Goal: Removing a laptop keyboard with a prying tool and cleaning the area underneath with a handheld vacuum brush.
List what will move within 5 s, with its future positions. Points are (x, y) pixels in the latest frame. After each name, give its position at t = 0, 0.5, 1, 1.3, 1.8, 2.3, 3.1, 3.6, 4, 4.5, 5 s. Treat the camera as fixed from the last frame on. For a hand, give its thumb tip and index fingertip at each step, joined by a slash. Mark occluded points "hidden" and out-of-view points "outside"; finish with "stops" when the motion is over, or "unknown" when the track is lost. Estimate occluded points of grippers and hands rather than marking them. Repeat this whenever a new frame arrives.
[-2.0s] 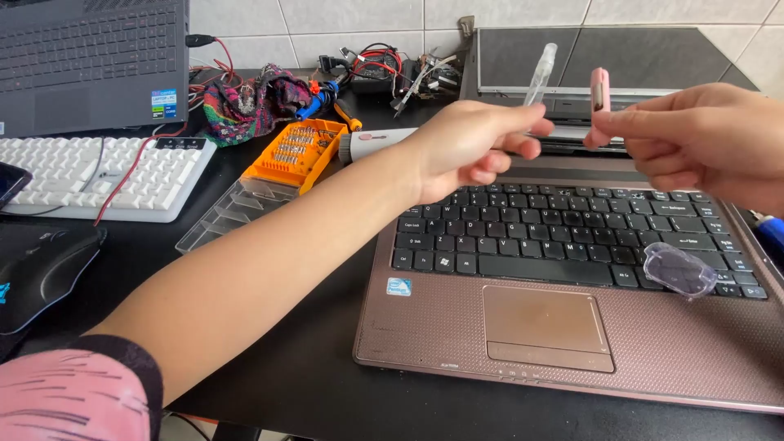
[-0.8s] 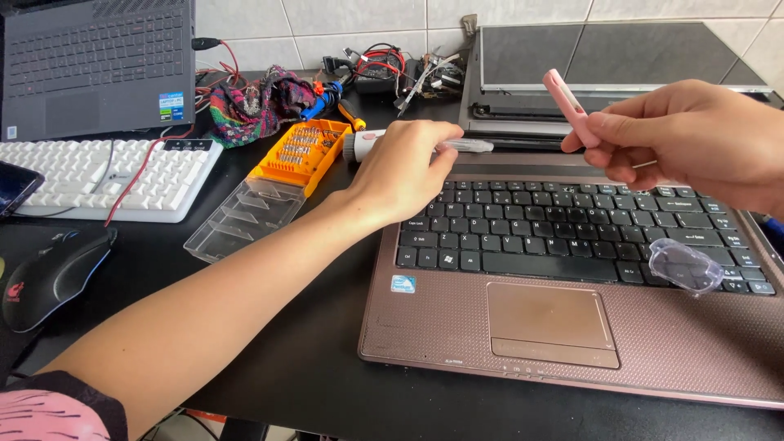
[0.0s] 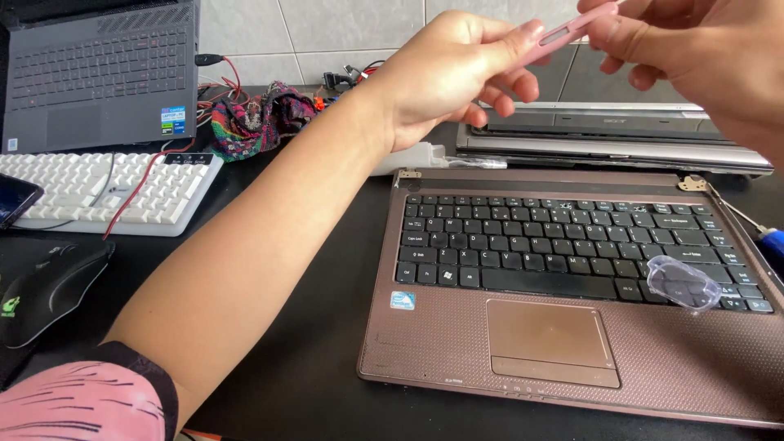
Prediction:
pink pen-shaped cleaning tool: (557, 36) (568, 32) (560, 40) (543, 43) (527, 44) (535, 37) (476, 166) (474, 168) (484, 168) (482, 165) (464, 164)
left hand: (542, 29)/(549, 62) (559, 31)/(568, 55) (547, 33)/(554, 64) (540, 45)/(554, 37) (495, 38)/(479, 63) (502, 32)/(477, 62) (499, 203)/(505, 206) (497, 207)/(501, 210) (506, 208)/(510, 212) (503, 205)/(506, 212) (485, 205)/(484, 207)
right hand: (589, 24)/(583, 19) (610, 14)/(587, 27) (613, 25)/(584, 28) (575, 38)/(553, 54) (571, 53)/(574, 89) (590, 38)/(573, 67) (574, 188)/(569, 204) (572, 187)/(566, 202) stops

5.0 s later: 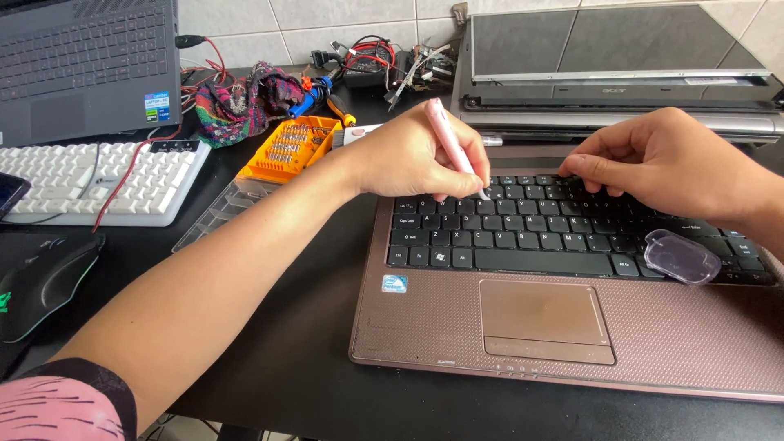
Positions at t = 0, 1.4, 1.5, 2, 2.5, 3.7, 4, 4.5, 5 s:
pink pen-shaped cleaning tool: (454, 147) (447, 149) (449, 149) (461, 150) (459, 143) (476, 155) (474, 155) (472, 162) (471, 151)
left hand: (477, 190)/(476, 192) (483, 185)/(482, 188) (485, 182)/(486, 187) (493, 185)/(495, 190) (497, 177)/(494, 182) (515, 185)/(512, 187) (506, 187)/(506, 190) (508, 191)/(507, 194) (505, 181)/(503, 185)

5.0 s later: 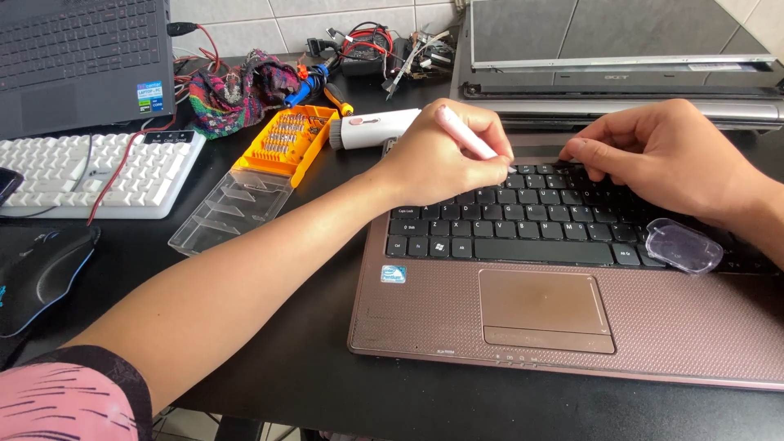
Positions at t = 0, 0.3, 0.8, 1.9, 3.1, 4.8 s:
pink pen-shaped cleaning tool: (469, 138) (466, 135) (437, 107) (438, 131) (425, 129) (409, 121)
left hand: (503, 169)/(502, 173) (495, 168)/(495, 173) (476, 140)/(476, 143) (478, 164)/(466, 159) (457, 163)/(444, 156) (438, 162)/(441, 157)

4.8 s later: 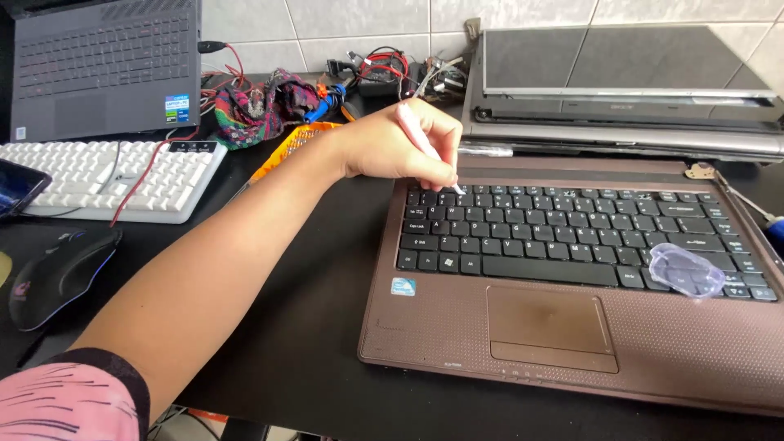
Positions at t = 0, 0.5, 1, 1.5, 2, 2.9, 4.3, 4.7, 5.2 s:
pink pen-shaped cleaning tool: (425, 145) (426, 144) (443, 154) (484, 155) (482, 192) (491, 197) (458, 174) (437, 197) (447, 204)
left hand: (451, 184)/(454, 180) (448, 185)/(452, 181) (472, 200)/(480, 184) (517, 179)/(546, 166) (498, 203)/(518, 192) (495, 205)/(516, 199) (467, 186)/(475, 167) (451, 204)/(453, 211) (469, 216)/(464, 236)

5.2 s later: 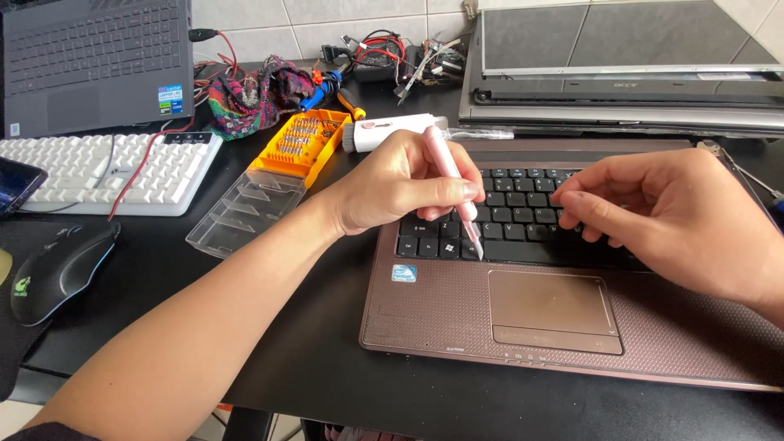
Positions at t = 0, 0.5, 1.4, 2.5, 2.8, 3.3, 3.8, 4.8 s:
left hand: (474, 193)/(470, 214) (481, 193)/(479, 209) (479, 180)/(464, 209) (485, 163)/(463, 194) (487, 159)/(460, 194) (489, 156)/(459, 194) (488, 153)/(458, 191) (498, 184)/(473, 203)
right hand: (571, 200)/(560, 211) (564, 199)/(556, 215) (560, 203)/(556, 225) (559, 211)/(548, 217) (560, 211)/(546, 214) (548, 252)/(540, 232) (548, 256)/(538, 234) (545, 230)/(538, 232)

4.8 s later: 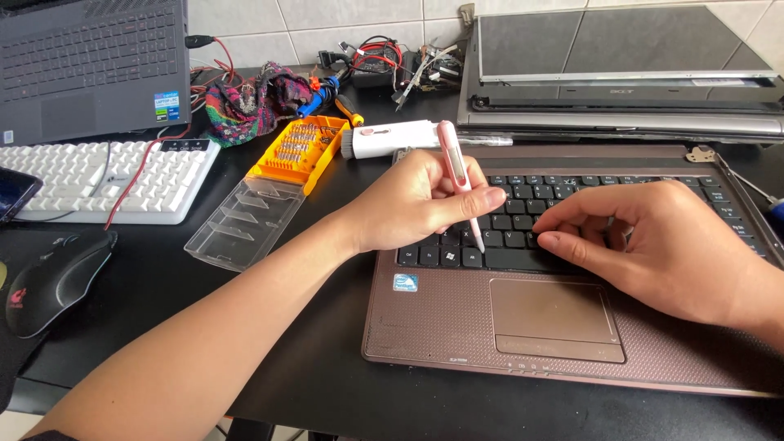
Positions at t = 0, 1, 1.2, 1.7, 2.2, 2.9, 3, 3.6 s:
pink pen-shaped cleaning tool: (462, 183) (455, 174) (454, 172) (453, 170) (426, 147) (417, 156) stops
left hand: (501, 197)/(475, 216) (496, 197)/(495, 187) (497, 193)/(494, 185) (492, 176)/(492, 181) (441, 114)/(456, 158) (434, 124)/(443, 169) stops
right hand: (547, 241)/(540, 242) (547, 233)/(534, 209) (548, 233)/(534, 210) (548, 232)/(534, 209) (549, 230)/(535, 209) (652, 162)/(644, 170) (653, 157)/(645, 165) (649, 162)/(641, 168)

